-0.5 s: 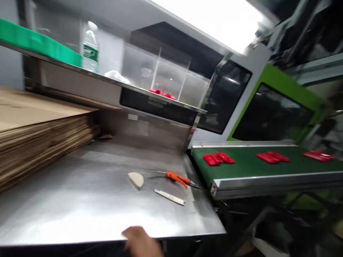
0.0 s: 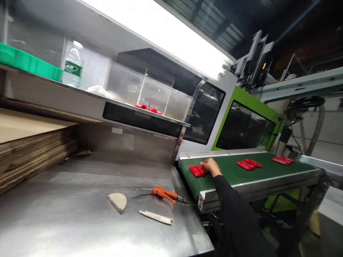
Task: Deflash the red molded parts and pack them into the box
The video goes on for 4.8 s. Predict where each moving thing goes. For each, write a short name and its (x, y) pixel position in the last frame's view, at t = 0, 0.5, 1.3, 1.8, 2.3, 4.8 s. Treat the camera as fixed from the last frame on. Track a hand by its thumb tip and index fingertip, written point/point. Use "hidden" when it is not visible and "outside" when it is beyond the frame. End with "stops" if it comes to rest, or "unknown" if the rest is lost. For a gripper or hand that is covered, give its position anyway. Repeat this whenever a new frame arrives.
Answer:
red molded part: (197, 171) (176, 211) outside hidden hidden hidden
red molded part: (206, 167) (192, 185) (171, 231) (157, 234) (173, 234) (142, 242)
red plastic sprue: (200, 179) (190, 197) (153, 255) (127, 249) (157, 231) hidden
right hand: (204, 161)/(207, 161) (193, 192)/(191, 195) (182, 230)/(179, 206) (174, 222)/(166, 208) (182, 227)/(175, 224) unknown

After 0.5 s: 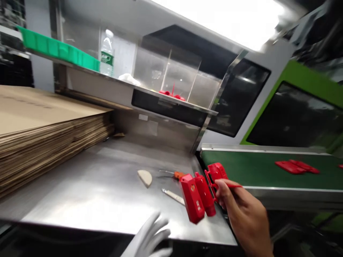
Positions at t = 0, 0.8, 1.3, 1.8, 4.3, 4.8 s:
red molded part: (197, 196) (142, 230) hidden hidden hidden hidden
red molded part: (217, 175) (192, 213) (179, 211) (194, 216) (164, 214) (164, 214)
red plastic sprue: (213, 186) (174, 228) (153, 216) (178, 209) hidden hidden
left hand: (174, 229)/(170, 199) (144, 241)/(144, 201) unknown
right hand: (220, 181)/(215, 184) (205, 215)/(202, 192) (198, 205)/(189, 191) (204, 212)/(196, 207) unknown

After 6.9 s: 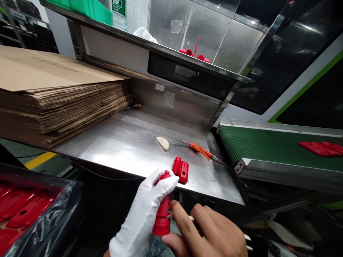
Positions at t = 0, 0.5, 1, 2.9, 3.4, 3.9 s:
cream utility knife: (191, 218) (174, 220) (196, 218) (189, 207) (190, 213) (192, 221)
left hand: (179, 173)/(173, 177) (178, 177)/(171, 181) (176, 177)/(170, 176) (167, 173)/(160, 172) (180, 176)/(175, 183) (184, 184)/(179, 187)
right hand: (161, 243)/(173, 204) (169, 241)/(174, 206) (163, 245)/(176, 200) (176, 200)/(170, 206) unknown

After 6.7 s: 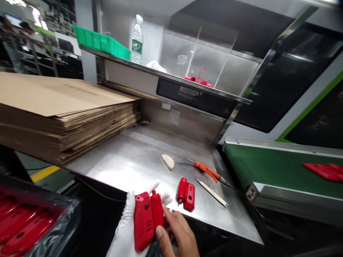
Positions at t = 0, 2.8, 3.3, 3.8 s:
beige half-round pad: (168, 162) hidden hidden (163, 178)
red molded part: (148, 219) (145, 232) (131, 230) (138, 223)
left hand: (136, 191)/(152, 185) (136, 204)/(146, 194) (134, 206)/(150, 201) (120, 194)/(155, 190)

